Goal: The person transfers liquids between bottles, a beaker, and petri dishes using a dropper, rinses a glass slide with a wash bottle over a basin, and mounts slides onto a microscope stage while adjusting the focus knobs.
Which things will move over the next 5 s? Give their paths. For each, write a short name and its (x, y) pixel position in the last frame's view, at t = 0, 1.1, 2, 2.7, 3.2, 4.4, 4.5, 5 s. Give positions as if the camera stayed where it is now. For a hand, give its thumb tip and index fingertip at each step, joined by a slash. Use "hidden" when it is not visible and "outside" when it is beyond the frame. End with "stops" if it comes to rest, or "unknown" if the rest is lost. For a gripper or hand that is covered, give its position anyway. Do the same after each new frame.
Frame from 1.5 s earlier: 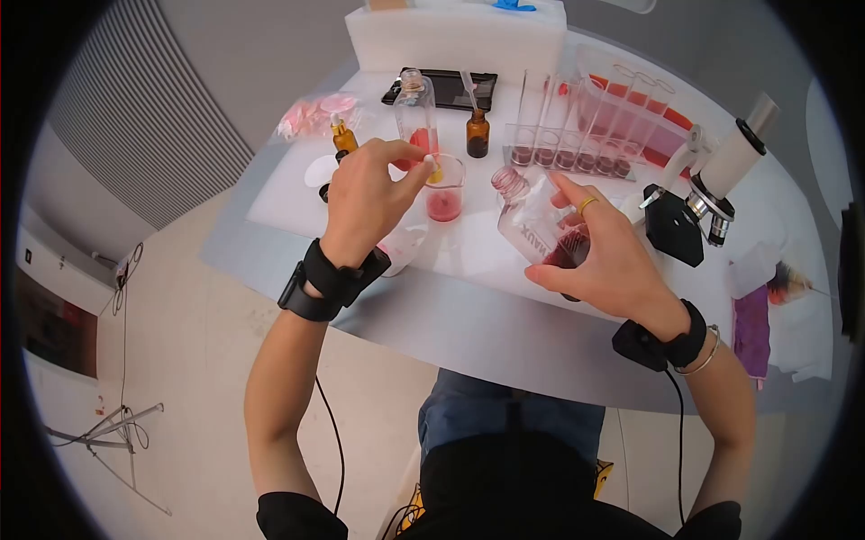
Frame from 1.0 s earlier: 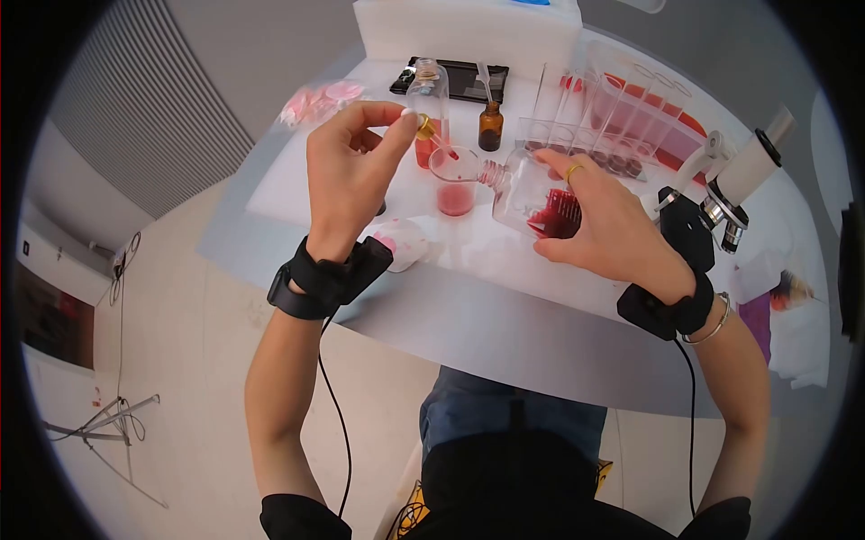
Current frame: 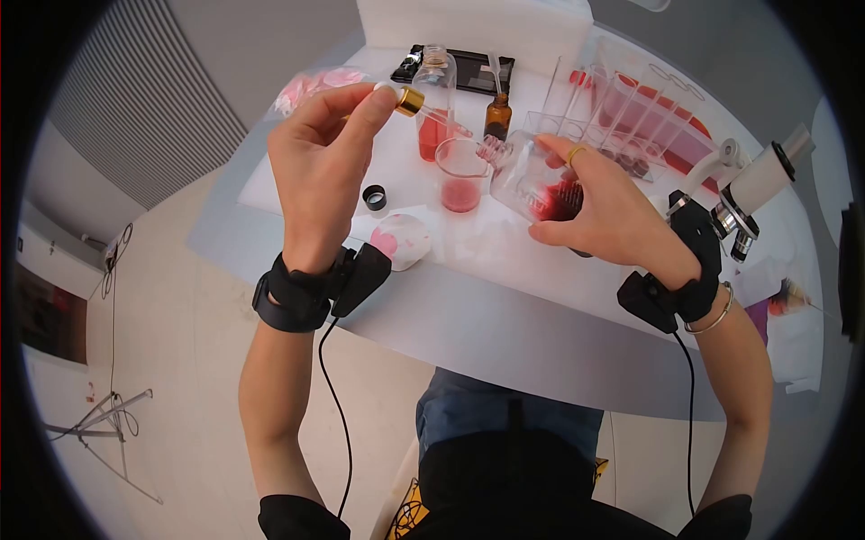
gold-collared glass dropper: (412, 103) (465, 147) (465, 144) (429, 117) (449, 135) (233, 125) stops
clear bottle of dark red liquid: (535, 181) (538, 180) (539, 173) (553, 191) (568, 165) (366, 129) stops
left hand: (386, 93)/(382, 92) (449, 136)/(447, 132) (447, 133)/(445, 131) (411, 102)/(404, 98) (444, 123)/(437, 113) (200, 132)/(212, 120) (199, 137)/(212, 126) (203, 134)/(220, 120)
right hand: (541, 227)/(544, 141) (565, 221)/(536, 129) (565, 214)/(537, 125) (564, 235)/(563, 148) (563, 216)/(579, 120) (358, 167)/(391, 131) (376, 149)/(403, 111) (417, 118)/(440, 69)

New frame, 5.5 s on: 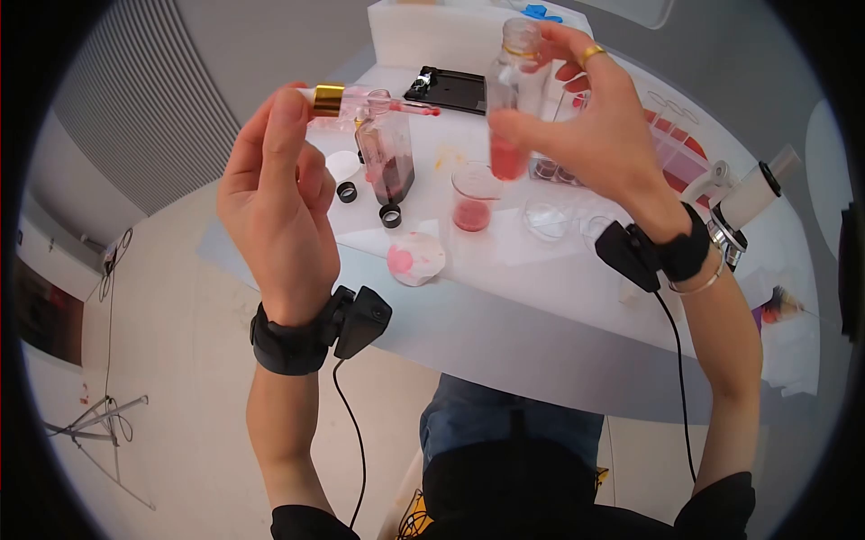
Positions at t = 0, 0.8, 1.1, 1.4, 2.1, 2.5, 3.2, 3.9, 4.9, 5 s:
gold-collared glass dropper: (334, 101) (535, 180) (542, 194) (541, 197) (534, 199) (535, 195) (463, 148) (473, 173) (484, 183) (501, 175)
clear bottle of orange-red liquid: (514, 103) (593, 218) (598, 225) (597, 227) (593, 226) (592, 224) (591, 132) (457, 107) stops
small glass beaker: (474, 197) (474, 197) (474, 197) (474, 197) (474, 197) (474, 197) (474, 197) (474, 197) (482, 198) (496, 187)
left hand: (278, 107)/(298, 86) (516, 169)/(505, 153) (530, 186)/(518, 173) (528, 186)/(518, 177) (521, 187)/(513, 181) (521, 181)/(514, 176) (449, 137)/(440, 129) (469, 162)/(460, 154) (481, 176)/(469, 170) (493, 170)/(480, 161)
right hand: (506, 119)/(533, 30) (588, 243)/(579, 152) (594, 254)/(577, 163) (592, 254)/(579, 167) (585, 255)/(572, 166) (589, 258)/(571, 167) (569, 134)/(598, 59) (438, 110)/(476, 60) (461, 215)/(476, 165) (478, 206)/(493, 154)

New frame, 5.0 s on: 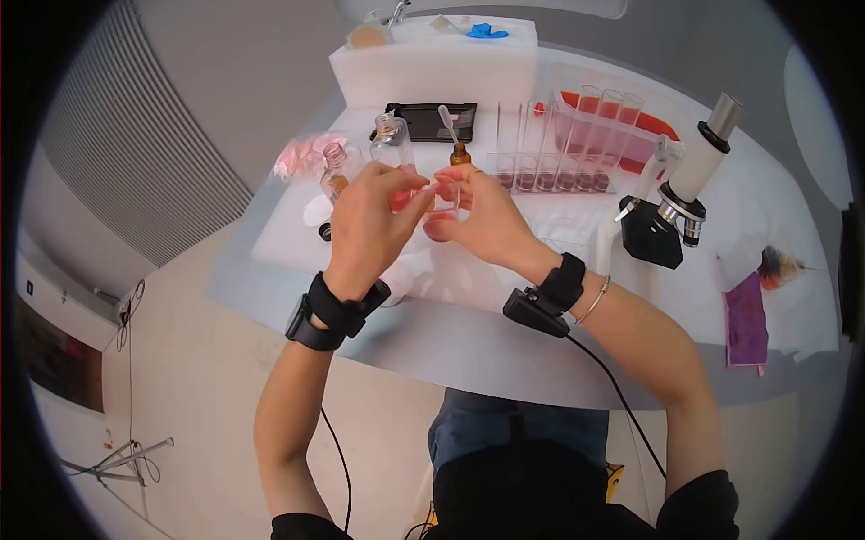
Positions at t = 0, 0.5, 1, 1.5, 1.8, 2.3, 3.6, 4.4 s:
gold-collared glass dropper: (441, 198) (510, 149) (530, 131) (503, 65) (500, 77) (547, 102) (535, 75) (578, 122)
small glass beaker: (443, 209) (538, 164) (552, 146) (545, 148) (551, 153) (560, 152) (573, 165) (591, 154)
left hand: (430, 195)/(420, 189) (510, 134)/(498, 131) (529, 114)/(515, 112) (499, 47)/(481, 48) (498, 60)/(485, 59) (546, 81)/(526, 72) (535, 62)/(522, 60) (581, 103)/(560, 101)
right hand: (427, 228)/(439, 179) (507, 174)/(519, 122) (517, 158)/(533, 110) (514, 155)/(540, 123) (518, 163)/(544, 131) (526, 161)/(551, 126) (535, 173)/(564, 144) (548, 163)/(577, 134)

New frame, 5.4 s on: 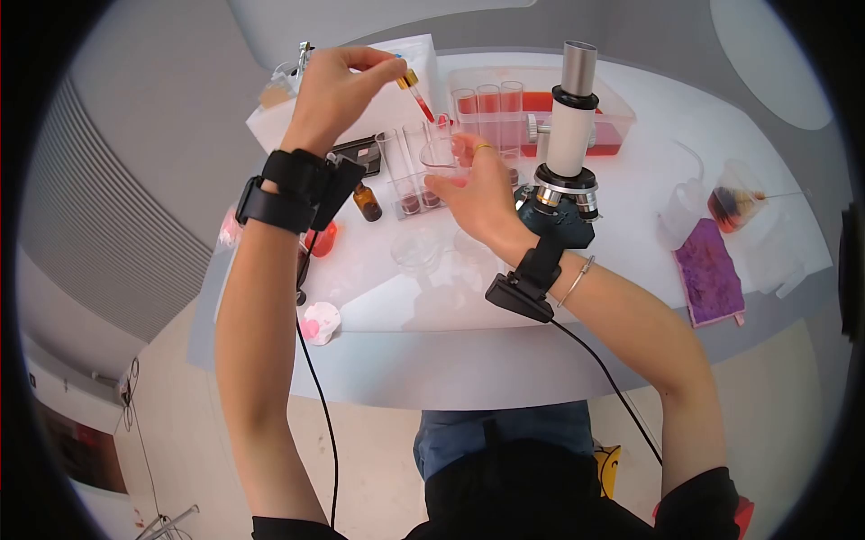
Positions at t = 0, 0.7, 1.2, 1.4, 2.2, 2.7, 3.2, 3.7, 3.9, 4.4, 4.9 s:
gold-collared glass dropper: (408, 81) (428, 95) (442, 146) (444, 147) (441, 49) (450, 51) (458, 147) (440, 155) (425, 106) (481, 53) (461, 35)
small glass beaker: (443, 167) (443, 167) (451, 149) (453, 148) (459, 156) (461, 157) (461, 160) (454, 166) stops
left hand: (405, 68)/(394, 71) (425, 83)/(416, 82) (435, 135)/(426, 133) (440, 132)/(430, 131) (438, 33)/(428, 38) (450, 38)/(436, 39) (453, 136)/(441, 132) (430, 147)/(421, 143) (413, 95)/(409, 96) (478, 36)/(467, 38) (459, 24)/(443, 28)

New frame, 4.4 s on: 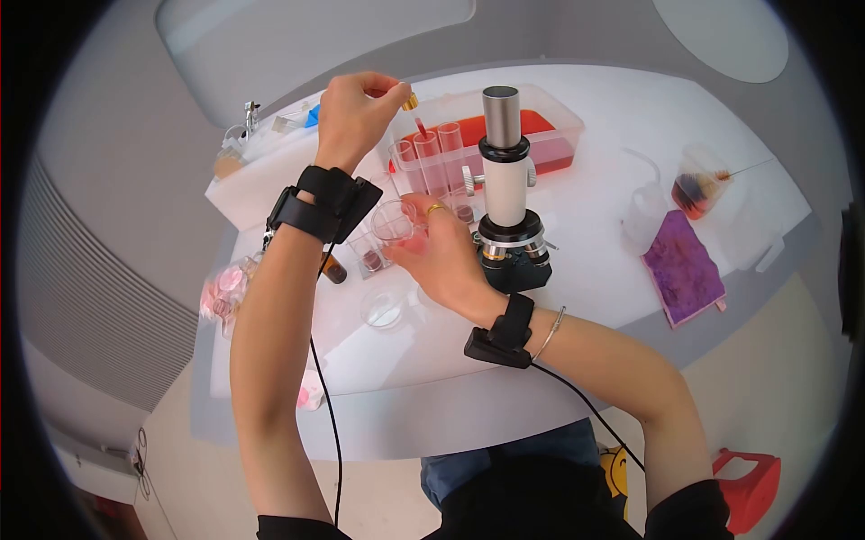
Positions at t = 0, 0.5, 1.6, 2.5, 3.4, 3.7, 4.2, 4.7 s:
gold-collared glass dropper: (409, 103) (382, 93) (364, 161) (450, 108) (369, 100) (350, 192) (360, 317) (300, 337)
small glass beaker: (397, 228) (398, 229) (401, 227) (401, 234) (399, 229) (385, 239) (367, 325) (324, 351)
left hand: (403, 86)/(394, 88) (376, 85)/(364, 89) (353, 153)/(346, 158) (443, 95)/(434, 98) (348, 98)/(342, 99) (319, 208)/(313, 200) (344, 324)/(335, 320) (289, 347)/(283, 342)
right hand: (391, 251)/(407, 203) (388, 253)/(406, 204) (388, 247)/(412, 199) (391, 253)/(407, 204) (388, 251)/(407, 203) (377, 261)/(392, 206) (361, 350)/(360, 296) (322, 374)/(324, 327)

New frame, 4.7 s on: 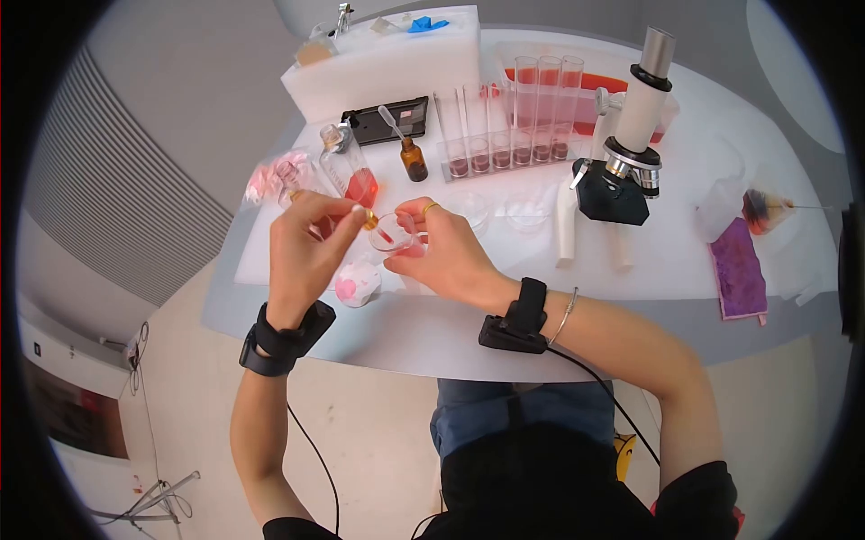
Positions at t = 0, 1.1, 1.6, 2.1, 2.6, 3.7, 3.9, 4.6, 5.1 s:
gold-collared glass dropper: (370, 220) (450, 182) (516, 176) (516, 161) (461, 240) (382, 199) stops
small glass beaker: (397, 238) (535, 284) (544, 283) (546, 285) (476, 258) (385, 209) stops
glass microscope slide: hidden (465, 212) (465, 212) (465, 212) (465, 212) (465, 212) (465, 212) (461, 215) (478, 165)
left hand: (363, 222)/(356, 215) (443, 175)/(433, 174) (510, 164)/(500, 162) (508, 153)/(497, 150) (449, 237)/(441, 232) (424, 244)/(425, 226) (445, 235)/(433, 213) (453, 230)/(441, 213) (463, 183)/(445, 168)
right hand: (388, 262)/(403, 214) (527, 316)/(535, 257) (535, 316)/(542, 257) (538, 316)/(546, 260) (469, 290)/(477, 231) (506, 345)/(491, 312) (591, 343)/(582, 322) (608, 349)/(602, 334) (723, 247)/(740, 220)

